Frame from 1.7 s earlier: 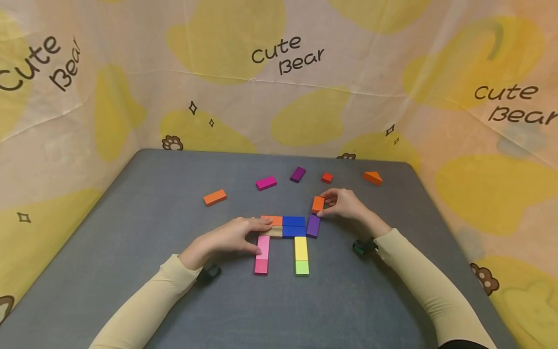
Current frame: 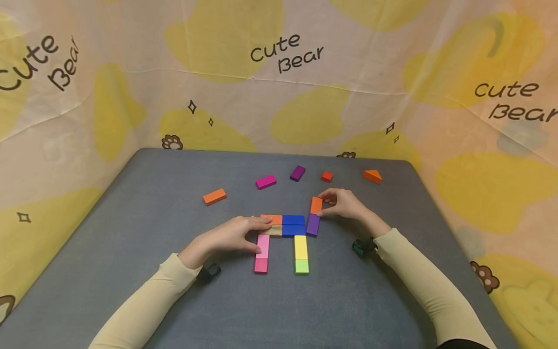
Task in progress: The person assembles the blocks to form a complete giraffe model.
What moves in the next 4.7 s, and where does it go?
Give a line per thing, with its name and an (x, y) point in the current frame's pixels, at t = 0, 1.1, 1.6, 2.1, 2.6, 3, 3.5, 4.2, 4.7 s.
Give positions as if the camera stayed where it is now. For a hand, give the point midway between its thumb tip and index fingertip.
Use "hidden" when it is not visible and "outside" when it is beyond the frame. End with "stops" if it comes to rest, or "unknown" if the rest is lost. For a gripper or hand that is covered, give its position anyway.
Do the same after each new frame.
magenta rectangular block: (266, 182) (266, 182) (266, 182) (263, 181) (264, 180) (269, 179) (288, 173) (315, 180) (319, 186)
right hand: (315, 206) (291, 178) (269, 176) (260, 180) (262, 182) (265, 180) (283, 173) (312, 179) (316, 185)

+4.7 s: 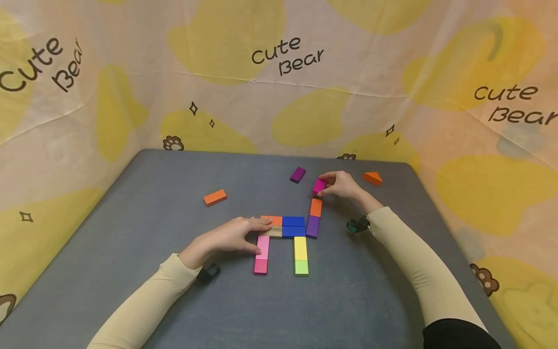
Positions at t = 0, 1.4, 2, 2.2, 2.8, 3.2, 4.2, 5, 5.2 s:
right hand: (316, 186) (314, 191) (314, 192) (314, 191) (313, 188) (314, 186) (316, 176) (296, 173) (296, 174)

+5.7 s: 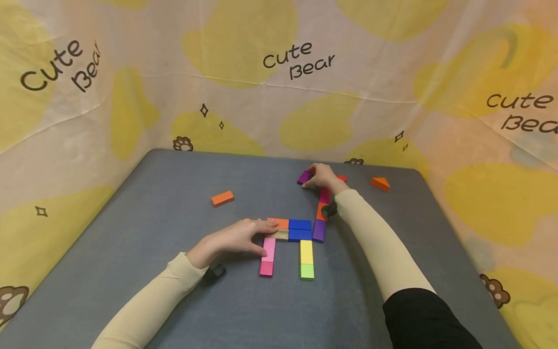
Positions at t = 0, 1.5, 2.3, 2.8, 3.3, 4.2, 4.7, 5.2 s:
dark purple rectangular block: (305, 177) (327, 179) stops
right hand: (303, 178) (325, 179) (327, 181) (327, 182) (327, 182) (343, 176) stops

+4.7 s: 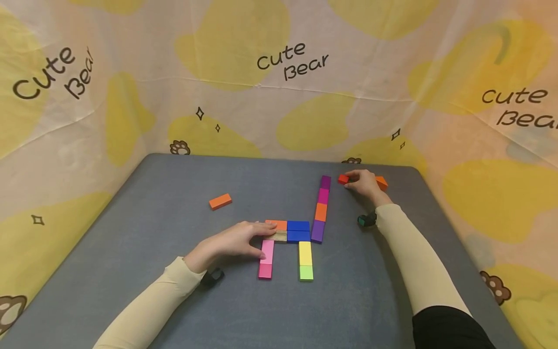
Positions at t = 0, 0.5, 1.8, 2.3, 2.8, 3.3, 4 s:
small red cube: (344, 179) (343, 178) (328, 172) stops
right hand: (343, 179) (343, 179) (328, 172) (326, 174) (329, 174) (334, 168) (371, 173)

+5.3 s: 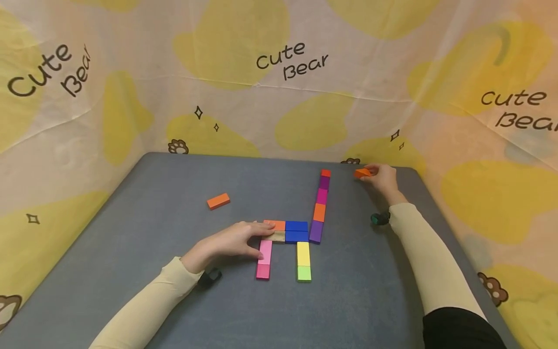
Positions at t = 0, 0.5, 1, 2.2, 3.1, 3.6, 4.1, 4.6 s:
orange triangular block: (364, 174) (349, 173) (340, 174) stops
right hand: (361, 173) (346, 172) (338, 173) (339, 174) (329, 192) (313, 215) (311, 222) (311, 223)

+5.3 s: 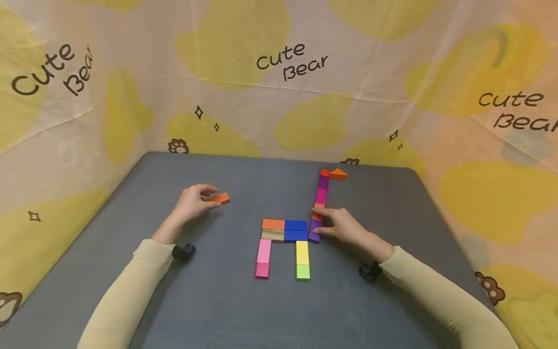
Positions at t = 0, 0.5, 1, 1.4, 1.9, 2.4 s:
orange rectangular block: (219, 199) (219, 200) (236, 212) (243, 218) (248, 223) (250, 225)
left hand: (215, 197) (211, 202) (227, 214) (235, 220) (240, 226) (242, 228)

